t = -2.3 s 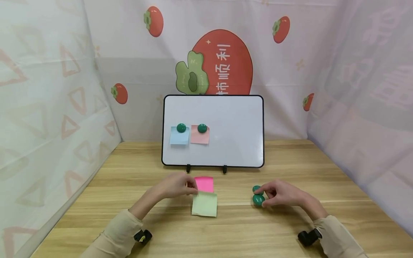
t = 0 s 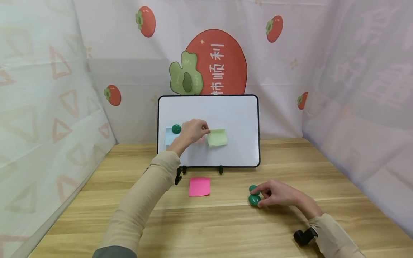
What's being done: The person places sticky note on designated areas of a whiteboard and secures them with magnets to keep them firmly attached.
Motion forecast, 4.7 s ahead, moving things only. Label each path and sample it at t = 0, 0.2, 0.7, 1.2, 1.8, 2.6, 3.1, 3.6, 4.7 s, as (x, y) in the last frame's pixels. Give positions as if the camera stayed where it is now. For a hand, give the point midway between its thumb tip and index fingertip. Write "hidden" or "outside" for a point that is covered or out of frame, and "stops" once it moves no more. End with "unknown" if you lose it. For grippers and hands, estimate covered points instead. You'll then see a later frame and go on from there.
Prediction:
round green magnet: (254, 200) (254, 200) (251, 195) (244, 180) (231, 158) (219, 134) (216, 128) stops
right hand: (255, 201) (255, 201) (252, 198) (244, 183) (232, 161) (219, 136) (216, 129) (216, 129) (221, 139)

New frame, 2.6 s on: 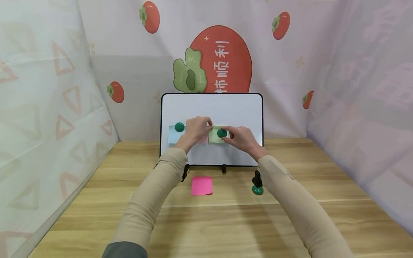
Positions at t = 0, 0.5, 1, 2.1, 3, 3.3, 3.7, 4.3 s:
left hand: (212, 126) (213, 125) (212, 125) (206, 134) (197, 151) (194, 155) (193, 160) (193, 165)
right hand: (222, 135) (219, 128) (220, 128) (224, 138) (234, 155) (236, 159) (239, 163) (245, 168)

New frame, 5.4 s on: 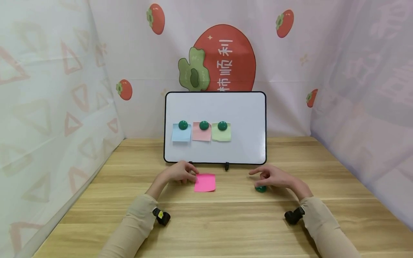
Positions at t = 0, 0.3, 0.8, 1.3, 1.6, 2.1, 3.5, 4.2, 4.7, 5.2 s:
hot pink sticky note: (205, 183) (206, 183) (206, 182) (206, 182) (206, 182) (209, 181) (226, 160) (239, 146) (243, 137) (243, 132)
left hand: (198, 178) (196, 182) (195, 183) (196, 180) (196, 180) (198, 179) (218, 156) (231, 142) (236, 132) (236, 128)
right hand: (253, 180) (257, 182) (260, 187) stops

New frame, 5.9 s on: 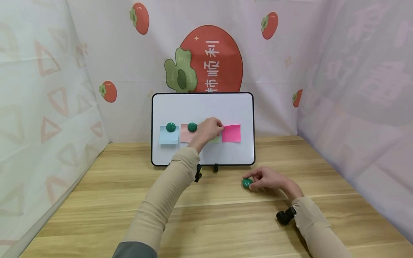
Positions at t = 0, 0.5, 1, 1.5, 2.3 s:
round green magnet: (247, 183) (241, 166) (236, 141) (234, 128) (230, 126)
right hand: (248, 184) (240, 168) (237, 143) (233, 128) (231, 127)

